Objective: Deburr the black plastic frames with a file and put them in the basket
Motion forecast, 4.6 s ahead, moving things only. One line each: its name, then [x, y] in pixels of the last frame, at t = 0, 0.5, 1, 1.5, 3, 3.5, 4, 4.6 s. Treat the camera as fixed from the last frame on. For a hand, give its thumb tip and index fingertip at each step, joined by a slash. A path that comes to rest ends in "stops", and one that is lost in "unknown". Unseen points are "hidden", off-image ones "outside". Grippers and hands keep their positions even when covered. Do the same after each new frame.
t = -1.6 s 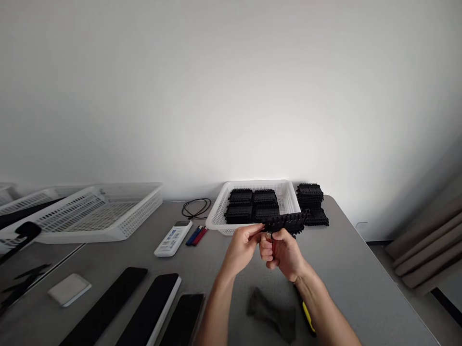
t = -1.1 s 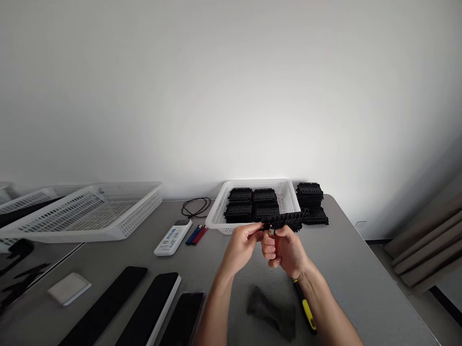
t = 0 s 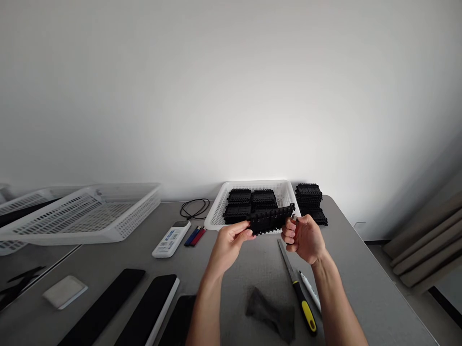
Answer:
black plastic frame: [271, 220] [275, 219] [280, 220] [275, 207] [279, 219] stops
orange lighter: [293, 222] [285, 229] [276, 243] [303, 215] hidden hidden hidden hidden
left hand: [253, 229]/[253, 222] [259, 230]/[261, 231] [262, 230]/[269, 232] [261, 223]/[259, 215] [271, 235]/[273, 227] stops
right hand: [297, 219]/[295, 229] [286, 226]/[285, 234] [274, 229]/[273, 244] [291, 212]/[299, 220] [281, 228]/[282, 236] [281, 228]/[282, 236] [288, 222]/[286, 230] [280, 223]/[280, 236]

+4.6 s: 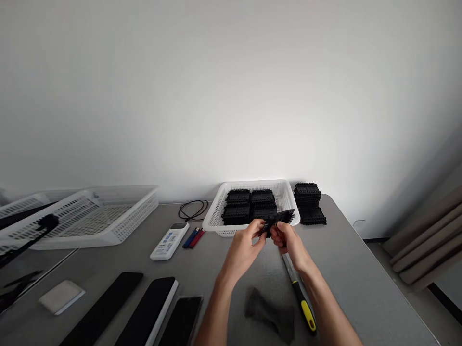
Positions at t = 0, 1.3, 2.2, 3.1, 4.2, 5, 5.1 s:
orange lighter: hidden [291, 222] [270, 238] [290, 225] [297, 218] hidden hidden
left hand: [267, 235]/[269, 227] [255, 224]/[252, 222] [261, 229]/[260, 231] [252, 228]/[249, 229] [270, 235]/[259, 219] [265, 227]/[265, 222] [266, 229]/[267, 222]
right hand: [278, 224]/[278, 237] [291, 221]/[291, 231] [272, 236]/[271, 242] [292, 222]/[292, 229] [283, 214]/[292, 225] [290, 221]/[290, 233] [282, 226]/[284, 238]

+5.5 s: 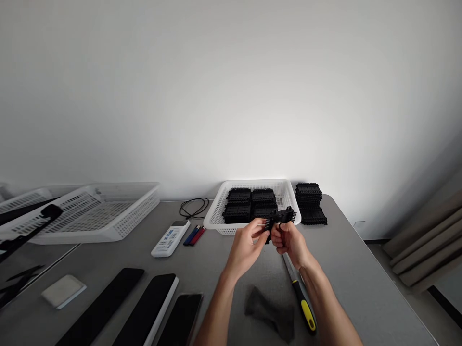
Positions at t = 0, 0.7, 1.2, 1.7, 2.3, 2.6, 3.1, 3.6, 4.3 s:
black plastic frame: [276, 219] [275, 219] [266, 217] [264, 231] [273, 213] [274, 211] [280, 213] [280, 213] [270, 211]
orange lighter: hidden [286, 223] [290, 220] [295, 218] [303, 215] [290, 222] [273, 235] [273, 235] [286, 226]
left hand: [270, 232]/[273, 223] [268, 230]/[270, 222] [259, 222]/[258, 214] [256, 223]/[256, 215] [261, 224]/[254, 210] [261, 224]/[254, 211] [266, 228]/[261, 214] [265, 228]/[262, 215] [256, 225]/[250, 211]
right hand: [279, 227]/[280, 235] [285, 221]/[285, 229] [291, 214]/[295, 228] [282, 222]/[290, 222] [289, 215]/[296, 218] [288, 219]/[288, 232] [275, 234]/[275, 240] [274, 232]/[274, 240] [286, 225]/[286, 231]

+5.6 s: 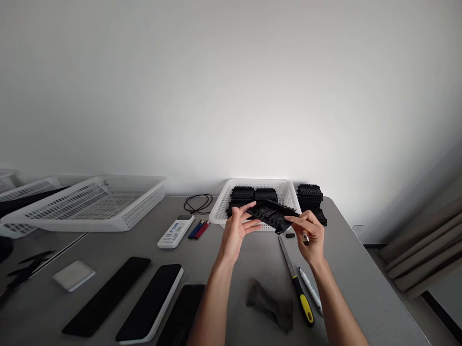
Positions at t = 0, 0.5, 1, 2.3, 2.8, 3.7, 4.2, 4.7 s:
black plastic frame: [273, 214] [257, 209] [256, 210] [265, 213] [269, 219] [266, 222] stops
orange lighter: [305, 236] [272, 265] [271, 273] stops
metal file with yellow-black handle: [295, 276] [295, 276] [285, 264] [292, 208] [294, 201] [278, 223] stops
left hand: [242, 207]/[255, 204] [249, 213]/[239, 198] [246, 215]/[238, 200] [257, 218]/[251, 205] [260, 220]/[259, 212] [259, 223]/[252, 212] stops
right hand: [293, 223]/[284, 219] [272, 267]/[276, 262] [280, 281]/[279, 273] [281, 212]/[286, 217] [293, 209]/[291, 211] [273, 222]/[289, 230] stops

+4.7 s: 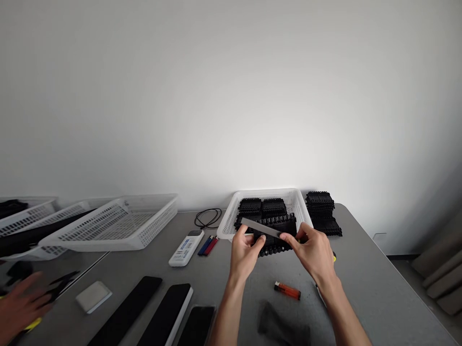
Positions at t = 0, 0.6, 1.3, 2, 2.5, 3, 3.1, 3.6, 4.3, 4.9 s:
black plastic frame: [274, 235] [270, 234] [272, 234] [283, 241] [280, 240] [281, 241] [272, 231] [280, 242] [272, 241] [272, 240]
metal file with yellow-black handle: [287, 237] [297, 232] [297, 230] [307, 221] [307, 222] [312, 222] [310, 225] [306, 227] [284, 238] [284, 237]
left hand: [266, 235]/[260, 226] [264, 234]/[256, 225] [264, 234]/[255, 223] [276, 240]/[268, 232] [273, 236]/[266, 228] [267, 229]/[268, 221] [261, 226]/[260, 220] [276, 234]/[271, 228] [270, 232]/[267, 228] [269, 232]/[265, 228]
right hand: [285, 234]/[303, 244] [293, 229]/[312, 243] [297, 227]/[315, 241] [288, 227]/[301, 222] [294, 225]/[298, 226] [298, 224]/[300, 224] [296, 228]/[298, 227] [294, 226]/[295, 233] [280, 236]/[292, 256] [283, 236]/[291, 255]

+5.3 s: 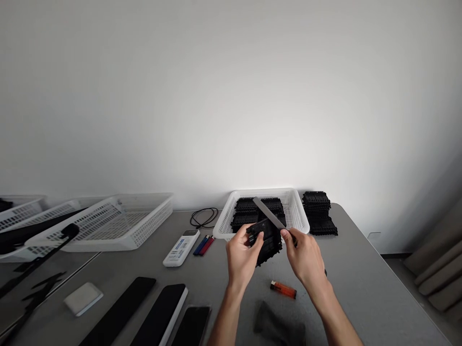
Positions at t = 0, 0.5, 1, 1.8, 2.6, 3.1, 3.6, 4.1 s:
black plastic frame: [266, 239] [266, 241] [278, 244] [279, 248] [278, 239] [275, 234] [271, 233] [268, 231]
metal file with yellow-black handle: [285, 232] [282, 234] [308, 218] [306, 219] [304, 224] [280, 237] [284, 239] [291, 234]
left hand: [263, 232]/[260, 229] [264, 233]/[261, 228] [275, 239]/[276, 235] [277, 241]/[277, 238] [271, 233]/[269, 223] [269, 230]/[264, 219] unknown
right hand: [284, 231]/[291, 249] [278, 233]/[287, 252] [290, 226]/[299, 227] [288, 225]/[299, 224] [290, 227]/[296, 228] [277, 234]/[285, 250] [280, 234]/[292, 248] [287, 229]/[300, 245]

